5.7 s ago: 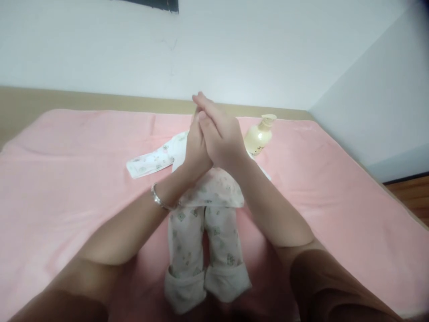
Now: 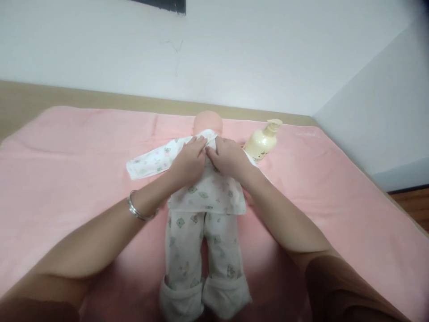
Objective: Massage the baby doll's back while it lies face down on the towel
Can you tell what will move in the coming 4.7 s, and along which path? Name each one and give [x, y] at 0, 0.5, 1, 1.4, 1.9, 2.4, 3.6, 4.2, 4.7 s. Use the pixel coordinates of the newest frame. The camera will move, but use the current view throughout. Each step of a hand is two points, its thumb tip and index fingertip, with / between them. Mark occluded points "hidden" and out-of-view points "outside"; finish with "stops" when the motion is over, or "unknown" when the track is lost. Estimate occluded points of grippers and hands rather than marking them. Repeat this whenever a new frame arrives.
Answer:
left hand: [203, 149]/[207, 140] [201, 147]/[203, 142] [202, 146]/[200, 137] [202, 147]/[201, 137] [202, 147]/[200, 138] [201, 144]/[202, 143] [203, 150]/[206, 158] [201, 146]/[204, 142] [197, 147]/[200, 136]
right hand: [209, 146]/[213, 147] [209, 146]/[213, 152] [208, 148]/[212, 150] [211, 143]/[216, 134] [210, 143]/[215, 136] [209, 149]/[217, 151] [211, 143]/[214, 137] [208, 148]/[210, 147] [211, 147]/[215, 137]

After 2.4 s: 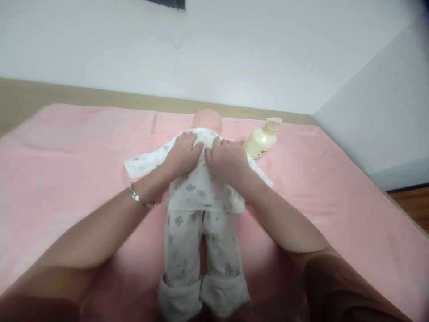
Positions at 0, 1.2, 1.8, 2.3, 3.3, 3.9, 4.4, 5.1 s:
left hand: [199, 143]/[201, 142] [201, 148]/[205, 157] [200, 144]/[203, 140] [196, 145]/[199, 135] [194, 143]/[200, 136] [194, 142]/[202, 138] [193, 142]/[200, 137] [218, 110]/[227, 117]
right hand: [208, 148]/[215, 149] [210, 141]/[213, 135] [207, 147]/[209, 145] [210, 146]/[214, 135] [200, 151]/[195, 140] [205, 146]/[195, 136] [217, 139]/[204, 125] [252, 99]/[257, 84]

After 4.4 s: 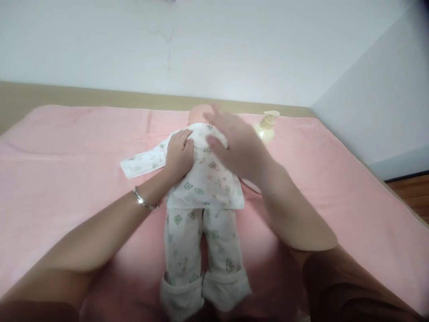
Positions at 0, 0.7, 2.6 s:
left hand: [190, 139]/[197, 134] [213, 105]/[223, 113] [178, 77]/[211, 89]
right hand: [213, 136]/[199, 122] [248, 93]/[252, 77] unknown

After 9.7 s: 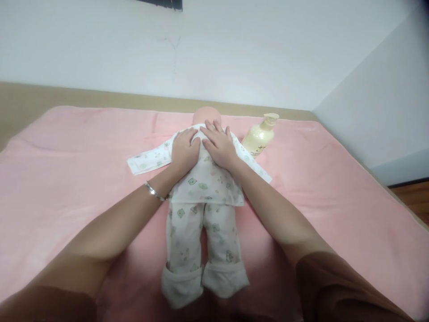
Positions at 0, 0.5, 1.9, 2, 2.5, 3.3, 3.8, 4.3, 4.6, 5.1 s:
left hand: [196, 139]/[201, 132] [194, 140]/[198, 133] [194, 138]/[199, 133] [194, 138]/[199, 133] [195, 139]/[200, 134] [196, 140]/[200, 133] [195, 140]/[200, 135] [199, 142]/[198, 133] [204, 151]/[209, 139] [201, 144]/[205, 139]
right hand: [203, 139]/[198, 129] [201, 152]/[204, 136] [199, 156]/[196, 140] [199, 157]/[196, 140] [202, 152]/[194, 135] [204, 146]/[197, 134] [204, 148]/[194, 135] [199, 163]/[190, 144] [214, 141]/[208, 130] [207, 150]/[198, 135]

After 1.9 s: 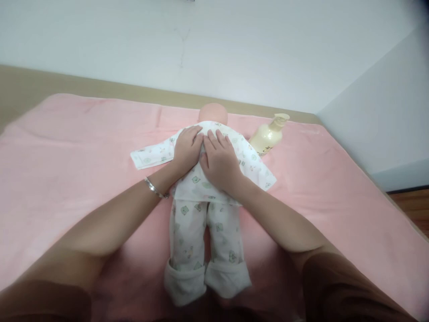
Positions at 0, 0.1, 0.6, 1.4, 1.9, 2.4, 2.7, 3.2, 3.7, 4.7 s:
left hand: [200, 135]/[205, 130] [199, 135]/[204, 130] [200, 136]/[205, 131] [201, 137]/[205, 130] [200, 136]/[205, 132] [204, 139]/[203, 130] [210, 148]/[215, 136] [207, 142]/[211, 136] [201, 137]/[199, 128] [202, 137]/[200, 129]
right hand: [204, 154]/[202, 137] [204, 155]/[202, 137] [207, 150]/[200, 132] [210, 143]/[202, 131] [209, 146]/[199, 132] [204, 161]/[195, 140] [219, 138]/[214, 127] [213, 148]/[203, 132] [209, 146]/[207, 132] [213, 139]/[219, 127]

